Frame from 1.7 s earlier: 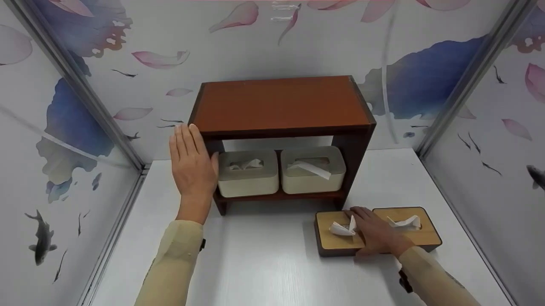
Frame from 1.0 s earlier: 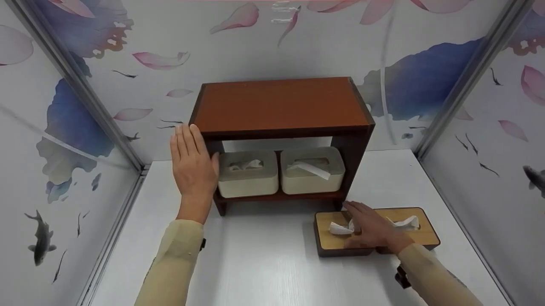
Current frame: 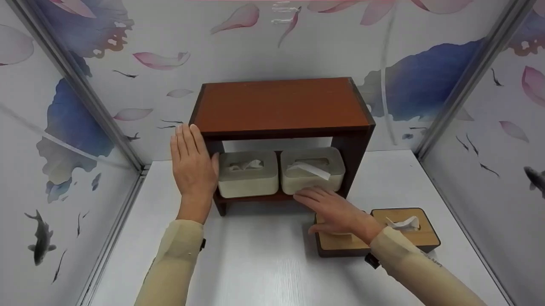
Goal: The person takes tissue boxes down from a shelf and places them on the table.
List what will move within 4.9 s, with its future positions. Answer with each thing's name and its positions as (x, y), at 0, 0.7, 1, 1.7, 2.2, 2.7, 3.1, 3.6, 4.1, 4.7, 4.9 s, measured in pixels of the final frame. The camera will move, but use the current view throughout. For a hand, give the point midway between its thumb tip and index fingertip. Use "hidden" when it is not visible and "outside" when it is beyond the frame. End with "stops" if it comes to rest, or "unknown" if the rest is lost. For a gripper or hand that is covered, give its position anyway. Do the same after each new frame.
cream plastic tissue box: (313, 169) (313, 169) (313, 169) (313, 170) (313, 170) (313, 171) (314, 172) (315, 174) (317, 178) (315, 190) (315, 194)
right hand: (305, 214) (297, 177) (294, 172) (292, 170) (292, 171) (292, 171) (292, 175) (292, 176) (293, 181) (292, 190) (291, 193)

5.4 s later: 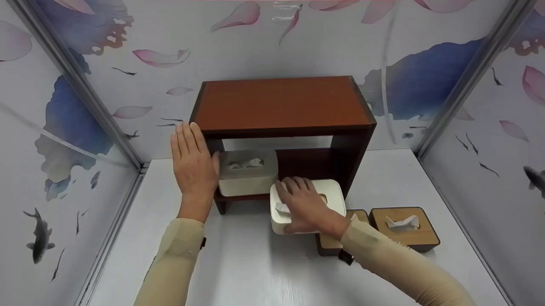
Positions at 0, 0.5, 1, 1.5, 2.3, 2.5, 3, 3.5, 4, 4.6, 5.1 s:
cream plastic tissue box: (307, 207) (293, 217) (280, 223) (277, 229) stops
right hand: (284, 206) (269, 218) (258, 223) (257, 228) (260, 232) (260, 232) (260, 232) (268, 233) (286, 214) (333, 199) (377, 181)

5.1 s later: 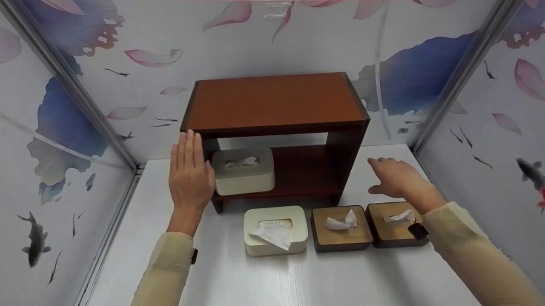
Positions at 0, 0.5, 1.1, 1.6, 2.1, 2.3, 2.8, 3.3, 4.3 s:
cream plastic tissue box: (244, 170) (244, 170) (243, 170) (243, 170) (244, 176) (244, 178) (244, 181) (244, 185) (240, 201)
left hand: (209, 149) (249, 174) (258, 167) (259, 167) (260, 171) (260, 174) (260, 177) (261, 181) (257, 198)
right hand: (372, 176) (383, 133) (355, 124) stops

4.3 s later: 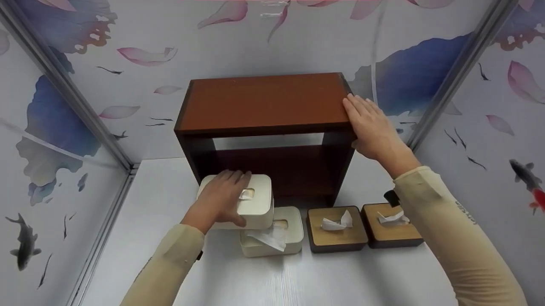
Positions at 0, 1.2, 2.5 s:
cream plastic tissue box: (235, 201) (197, 224) (198, 235)
left hand: (252, 198) (212, 222) (214, 233)

